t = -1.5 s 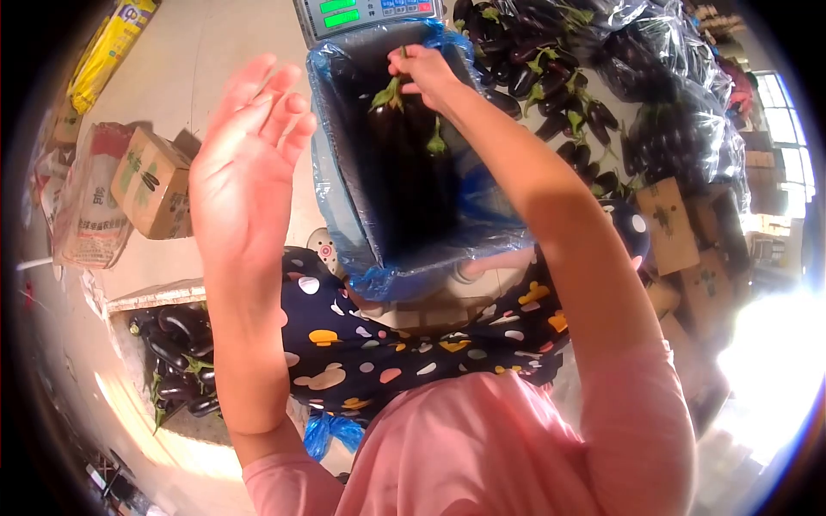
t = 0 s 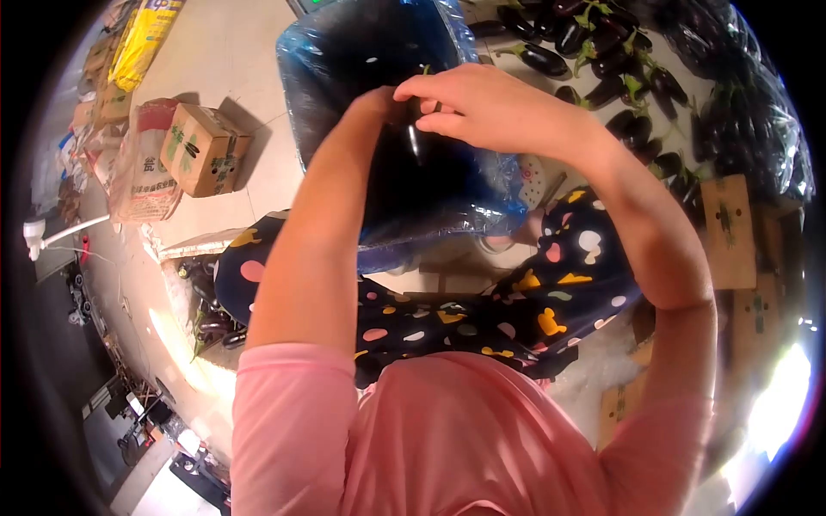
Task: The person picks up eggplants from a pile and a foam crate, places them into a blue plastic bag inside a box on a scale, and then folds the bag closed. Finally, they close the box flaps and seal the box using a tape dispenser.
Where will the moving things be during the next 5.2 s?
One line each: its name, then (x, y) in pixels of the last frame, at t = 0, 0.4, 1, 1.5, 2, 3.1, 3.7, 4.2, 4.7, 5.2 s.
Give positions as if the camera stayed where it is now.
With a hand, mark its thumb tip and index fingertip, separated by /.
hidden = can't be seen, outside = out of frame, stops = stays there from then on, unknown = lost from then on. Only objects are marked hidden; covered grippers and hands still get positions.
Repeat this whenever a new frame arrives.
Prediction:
dark purple eggplant: (410, 139) (428, 131) hidden hidden hidden hidden hidden hidden hidden (367, 184)
long dark eggplant: hidden hidden (248, 329) (248, 329) (248, 329) (244, 352) (214, 369) (188, 302) (212, 87) (342, 74)
glossy dark eggplant: hidden hidden (206, 297) (206, 297) (207, 294) (199, 316) stops
left hand: (402, 112)/(406, 105) (449, 158)/(443, 102) (214, 325)/(193, 316) (238, 319)/(230, 322) (220, 295)/(216, 310) (242, 367)/(239, 360) (216, 394)/(203, 378) (170, 348)/(172, 335) (234, 280)/(234, 238) (348, 248)/(312, 203)
right hand: (429, 124)/(407, 97) (454, 146)/(427, 117) (428, 144)/(391, 116) (399, 112)/(384, 88) (391, 121)/(382, 98) (389, 131)/(383, 105) (385, 131)/(376, 108) (212, 255)/(160, 263) (219, 250)/(206, 132) (366, 41)/(301, 88)

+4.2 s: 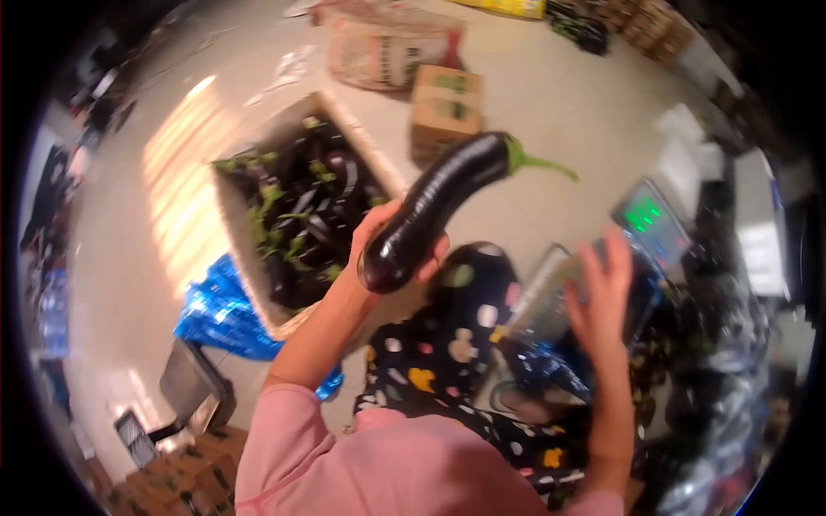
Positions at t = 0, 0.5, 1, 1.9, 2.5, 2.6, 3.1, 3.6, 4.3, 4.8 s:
long dark eggplant: (432, 206) (673, 281) (660, 318) (573, 308) (563, 333) hidden hidden hidden hidden hidden
curved dark eggplant: (346, 177) (346, 177) (346, 177) (346, 177) (346, 177) (346, 177) (346, 177) (346, 177) (300, 157) (355, 144)
left hand: (388, 197)/(442, 215) (578, 312)/(590, 296) (559, 349)/(567, 309) (566, 351)/(564, 318) (563, 354)/(563, 321) (558, 352)/(560, 318) (418, 275)/(420, 245) (335, 226)/(321, 204) (299, 184)/(304, 176) (331, 228)/(372, 182)
right hand: (580, 283)/(587, 244) (641, 327)/(655, 278) (683, 335)/(656, 306) (595, 288)/(590, 290) (582, 289)/(562, 282) (579, 283)/(562, 272) (592, 300)/(596, 288) (642, 312)/(647, 297) (638, 310)/(645, 297) (607, 278)/(616, 248)

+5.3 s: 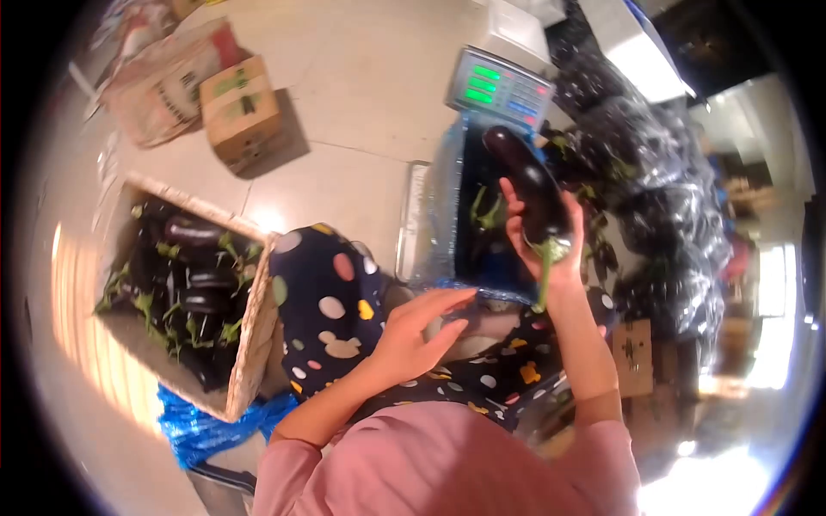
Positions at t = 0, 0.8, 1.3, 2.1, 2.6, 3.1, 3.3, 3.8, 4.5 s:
curved dark eggplant: (532, 187) (470, 207) (474, 204) hidden hidden hidden hidden hidden hidden
straight dark eggplant: (167, 299) (167, 299) (167, 299) (167, 299) (167, 299) (162, 294) (141, 305) (113, 216) (522, 197)
left hand: (455, 324)/(469, 288) (456, 335)/(472, 309) (193, 307)/(188, 288) (280, 331)/(280, 318) (186, 341)/(172, 335) (169, 331)/(151, 324) (158, 346)/(139, 344) (127, 298)/(147, 259) (490, 339)/(508, 302)
right hand: (564, 188)/(512, 176) (452, 196)/(481, 177) (486, 188)/(498, 171) (492, 200)/(490, 177) (487, 190)/(484, 172) (528, 196)/(524, 175) (527, 186)/(525, 161) (445, 217)/(427, 169) (546, 198)/(538, 179)

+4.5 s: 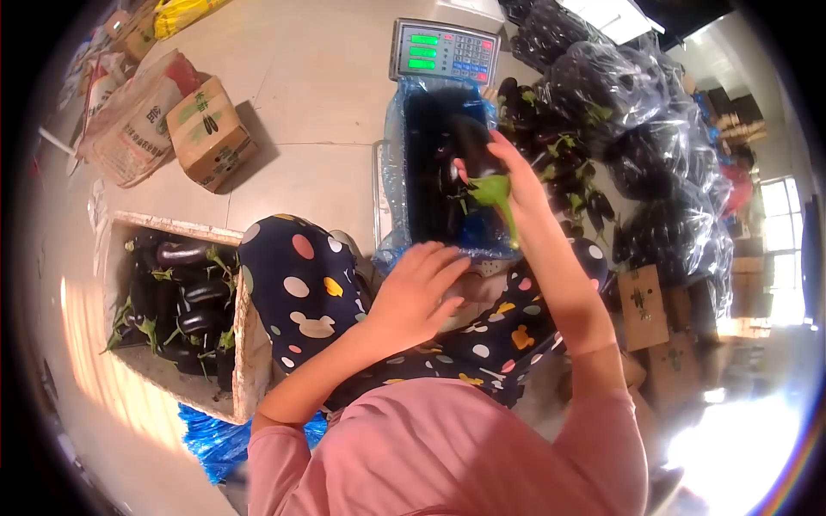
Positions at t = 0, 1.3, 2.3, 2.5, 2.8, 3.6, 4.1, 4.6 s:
straight dark eggplant: (475, 152) (431, 184) hidden hidden hidden hidden hidden hidden
plump dark eggplant: (224, 363) (224, 363) (224, 363) (225, 362) (214, 354) (163, 376) (314, 256) (458, 177)
left hand: (454, 302)/(465, 260) (430, 255)/(442, 223) (225, 383)/(213, 374) (234, 376)/(213, 362) (222, 365)/(202, 355) (148, 388)/(149, 346) (322, 340)/(271, 250) (404, 338)/(406, 305)
right hand: (491, 145)/(486, 130) (423, 159)/(422, 135) (435, 147)/(440, 102) (430, 155)/(435, 108) (445, 158)/(450, 112) (452, 168)/(451, 128) (365, 282)/(354, 203) (461, 156)/(447, 166)

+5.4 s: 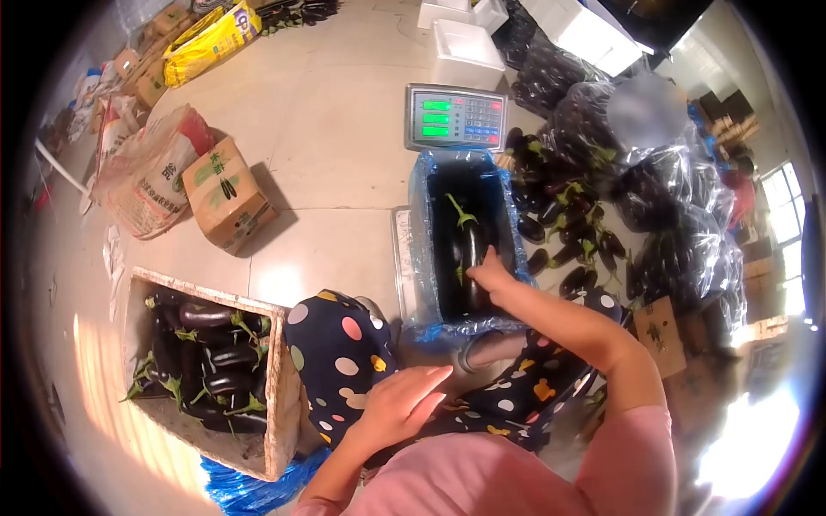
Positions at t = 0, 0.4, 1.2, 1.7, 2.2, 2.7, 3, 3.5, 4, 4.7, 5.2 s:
plump dark eggplant: (472, 258) (485, 254) (498, 250) (480, 268) (478, 266) (489, 272) (489, 272) hidden hidden hidden hidden
left hand: (438, 396)/(445, 370) (414, 386)/(423, 362) (352, 382)/(349, 354) (355, 368)/(353, 343) (370, 368)/(370, 344) (355, 374)/(353, 351) (323, 379)/(326, 354) (263, 406)/(263, 395) (221, 428)/(216, 420) (162, 387)/(159, 382) (196, 372)/(178, 358)
right hand: (466, 271)/(492, 245) (488, 243)/(498, 215) (483, 199)/(493, 204) (470, 233)/(471, 230) (461, 224)/(467, 221) (471, 192)/(474, 177) (561, 188)/(560, 169) (570, 230)/(571, 209) (571, 232)/(572, 212) stops

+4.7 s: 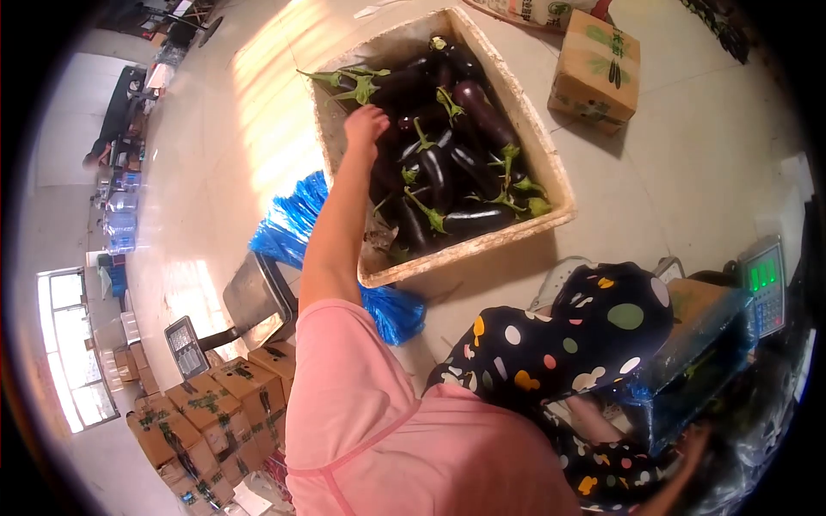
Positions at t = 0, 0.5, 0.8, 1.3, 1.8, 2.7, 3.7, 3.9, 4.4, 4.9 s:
reddish purple eggplant: (416, 119) (416, 119) (404, 123) (470, 97) (751, 372) (716, 394) (410, 244) (378, 253) (312, 256) (336, 344)
left hand: (372, 107)/(372, 100) (416, 134)/(415, 106) (399, 139)/(391, 114) (426, 136)/(468, 129) (738, 394)/(746, 357) (742, 351)/(749, 382) (365, 208)/(408, 190) (342, 228)/(374, 211) (298, 244)/(314, 224) (328, 330)/(327, 330)
right hand: (693, 425)/(705, 418) (691, 427)/(706, 418) (696, 427)/(709, 419) (727, 388)/(744, 366) (731, 406)/(760, 381) (721, 450)/(734, 430) (710, 419)/(718, 399) (711, 409)/(719, 387) (706, 399)/(713, 376) (697, 400)/(704, 377)

